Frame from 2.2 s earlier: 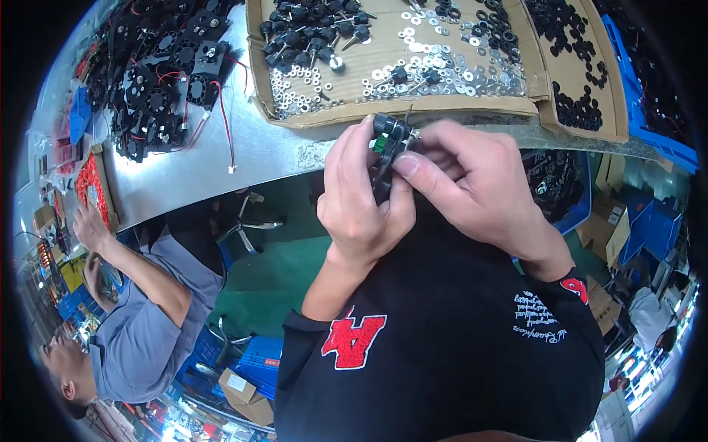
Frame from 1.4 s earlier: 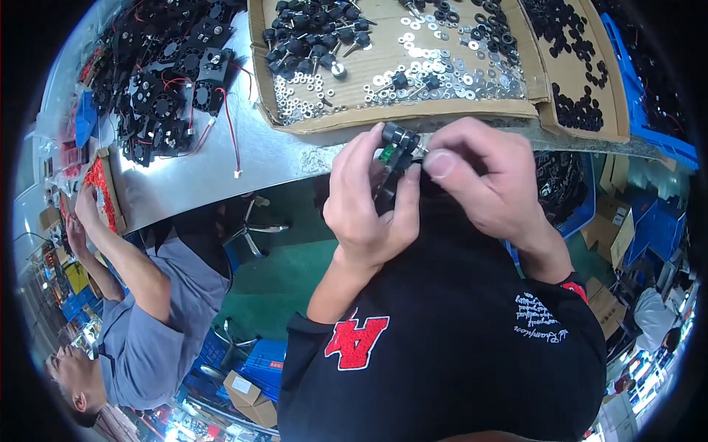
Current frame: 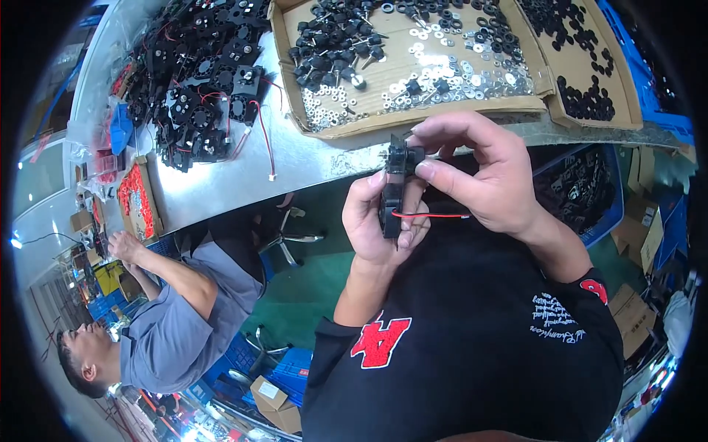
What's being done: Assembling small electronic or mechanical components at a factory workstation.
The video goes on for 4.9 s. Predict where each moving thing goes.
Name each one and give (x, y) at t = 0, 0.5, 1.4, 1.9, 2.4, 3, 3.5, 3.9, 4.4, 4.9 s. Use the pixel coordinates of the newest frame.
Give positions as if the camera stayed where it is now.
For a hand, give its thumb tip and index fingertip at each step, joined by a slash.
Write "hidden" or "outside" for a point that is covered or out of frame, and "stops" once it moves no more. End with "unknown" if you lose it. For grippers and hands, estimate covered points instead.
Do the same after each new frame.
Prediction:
black fan module with red wire: (395, 185) (254, 151) (207, 145) stops
black fan module with red wire: hidden hidden hidden hidden (432, 108) (422, 130) (417, 127) (381, 126) (354, 156) (344, 159)
left hand: (367, 169)/(416, 166) (242, 136)/(238, 128) (352, 170)/(338, 161) (420, 179)/(415, 172) (457, 144)/(432, 112) (433, 151)/(409, 125) (353, 143)/(417, 156) (390, 136)/(385, 121) (354, 162)/(340, 124) (392, 145)/(328, 133)
right hand: (431, 170)/(422, 129) (476, 156)/(473, 132) unknown

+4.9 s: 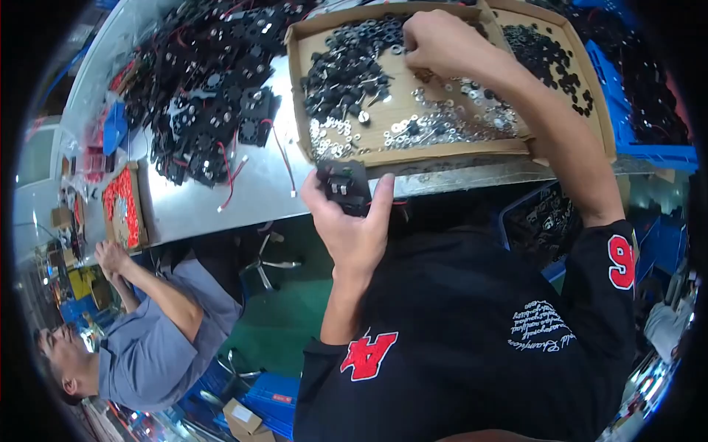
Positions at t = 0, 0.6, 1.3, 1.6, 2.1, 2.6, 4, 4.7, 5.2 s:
black fan module with red wire: (345, 188) (396, 186) (384, 187) (389, 189) (411, 204) (418, 203) (399, 188) (408, 189) (411, 197)
black knob with threaded stem: hidden hidden hidden hidden hidden hidden (436, 175) (418, 181) hidden
left hand: (390, 179)/(331, 163) (431, 186)/(416, 168) (415, 182)/(400, 163) (426, 191)/(407, 159) (449, 213)/(419, 156) (449, 221)/(412, 151) (416, 212)/(418, 168) (418, 207)/(401, 155) (425, 197)/(418, 172)
right hand: (416, 55)/(419, 45) (439, 197)/(433, 173) (514, 122)/(516, 105) (542, 88)/(545, 83) (507, 165)/(494, 145) (457, 200)/(447, 185) (456, 183)/(437, 164) (438, 191)/(432, 172) (443, 191)/(438, 172)

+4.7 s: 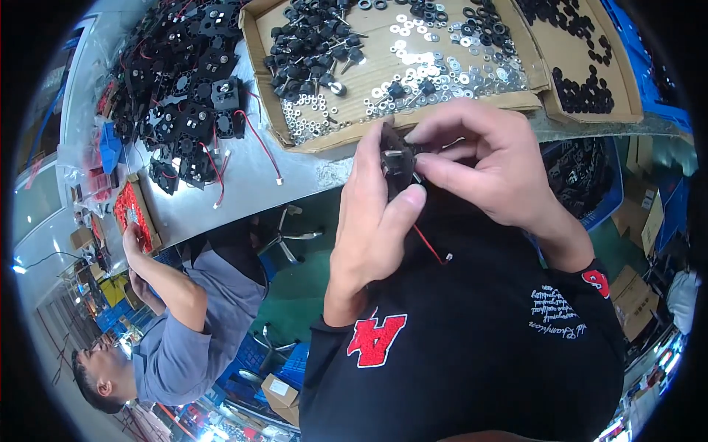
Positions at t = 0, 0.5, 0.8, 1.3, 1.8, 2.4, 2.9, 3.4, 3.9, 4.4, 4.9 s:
black fan module with red wire: (397, 166) (401, 175) (401, 169) (407, 175) (381, 170) (384, 167) (391, 165) (398, 170) (395, 176) (405, 178) (409, 172)
silver washer: hidden hidden hidden hidden hidden hidden hidden hidden (461, 36) (452, 64) (439, 102)
left hand: (411, 186)/(389, 124) (415, 177)/(410, 143) (425, 169)/(415, 139) (427, 187)/(416, 147) (395, 170)/(393, 146) (394, 167)/(390, 140) (411, 164)/(402, 135) (413, 165)/(405, 142) (408, 173)/(401, 147) (421, 175)/(415, 151) (428, 168)/(422, 146)
right hand: (432, 166)/(422, 144) (439, 165)/(431, 143) (447, 155)/(432, 132) (447, 156)/(432, 137) (454, 68)/(450, 51) (453, 18)/(462, 14) (426, 148)/(416, 130) (454, 113)/(447, 94) (475, 39)/(477, 30) (472, 51)/(473, 48) (442, 155)/(432, 142)

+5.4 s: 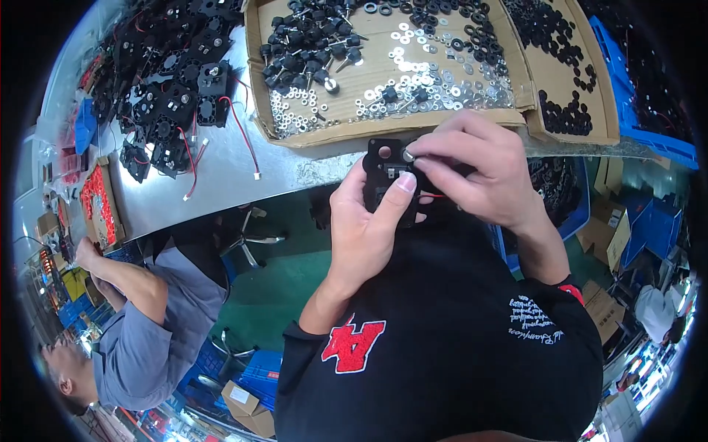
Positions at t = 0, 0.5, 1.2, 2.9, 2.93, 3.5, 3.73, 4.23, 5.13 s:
black fan module with red wire: (391, 178) (363, 189) (370, 182) (376, 161) (376, 161) (381, 162) stops
silver washer: (408, 155) (375, 164) (384, 156) hidden hidden hidden hidden hidden hidden
left hand: (411, 174)/(403, 152) (375, 185)/(371, 161) (386, 177)/(381, 152) (393, 166)/(364, 138) (394, 167)/(365, 139) (397, 165)/(364, 133) (396, 167)/(367, 131) (403, 168)/(374, 130) (404, 170)/(370, 138)
right hand: (438, 160)/(427, 142) (401, 53)/(404, 43) (421, 156)/(402, 141) (406, 147)/(404, 128) (407, 147)/(404, 128) (409, 147)/(416, 139) (412, 154)/(414, 143) (416, 144)/(416, 159) (426, 156)/(420, 135)

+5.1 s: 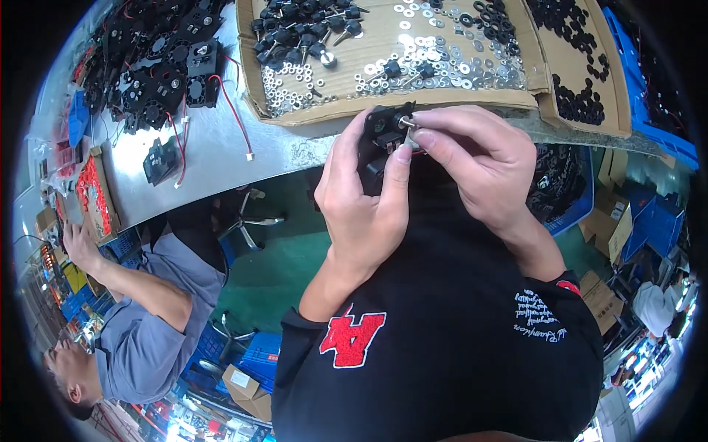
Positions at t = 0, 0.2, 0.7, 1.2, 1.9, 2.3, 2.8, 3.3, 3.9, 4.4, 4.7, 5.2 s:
black fan module with red wire: (385, 144) (389, 145) (396, 144) (395, 121) (404, 131) (411, 135) (410, 138) (409, 127) (413, 123) (412, 130) (406, 135) (420, 164)
black knob with threaded stem: hidden hidden hidden hidden hidden (399, 107) (397, 107) (392, 102) (390, 101) (388, 106) (391, 110) (423, 131)
left hand: (407, 151)/(370, 115) (410, 153)/(376, 118) (416, 151)/(381, 113) (411, 132)/(374, 98) (418, 147)/(384, 107) (416, 138)/(384, 91) (400, 149)/(380, 95) (393, 144)/(376, 90) (390, 144)/(374, 93) (388, 147)/(372, 99) (398, 145)/(376, 101) (369, 139)/(424, 148)
right hand: (432, 136)/(426, 113) (431, 139)/(424, 117) (442, 134)/(438, 112) (437, 111)/(431, 90) (442, 123)/(446, 99) (438, 126)/(441, 107) (425, 152)/(439, 121) (427, 140)/(440, 106) (411, 150)/(422, 119) (408, 158)/(418, 143) (420, 153)/(427, 133) (435, 150)/(422, 109)

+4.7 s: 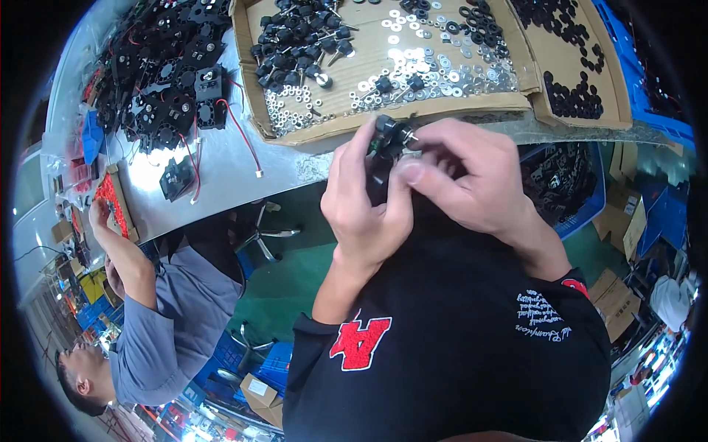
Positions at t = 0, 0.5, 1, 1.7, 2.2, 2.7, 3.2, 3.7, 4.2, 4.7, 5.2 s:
black fan module with red wire: (386, 152) (395, 178) (395, 176) (265, 145) (148, 113) (145, 125) stops
black fan module with red wire: hidden hidden hidden hidden hidden hidden (483, 64) (362, 153) (323, 173) (318, 185) (369, 167)
black knob with threaded stem: (385, 125) (416, 143) (412, 139) hidden hidden hidden hidden hidden hidden hidden hidden
left hand: (395, 158)/(369, 118) (366, 154)/(418, 159) (361, 151)/(415, 146) (267, 154)/(245, 135) (160, 119)/(139, 131) (261, 186)/(237, 185) (451, 145)/(412, 65) (387, 183)/(358, 136) (383, 184)/(327, 153) (348, 204)/(336, 158) (417, 170)/(416, 137)
right hand: (414, 164)/(421, 144) (428, 161)/(413, 122) (423, 159)/(414, 125) (461, 169)/(462, 150) outside/(595, 1) unknown

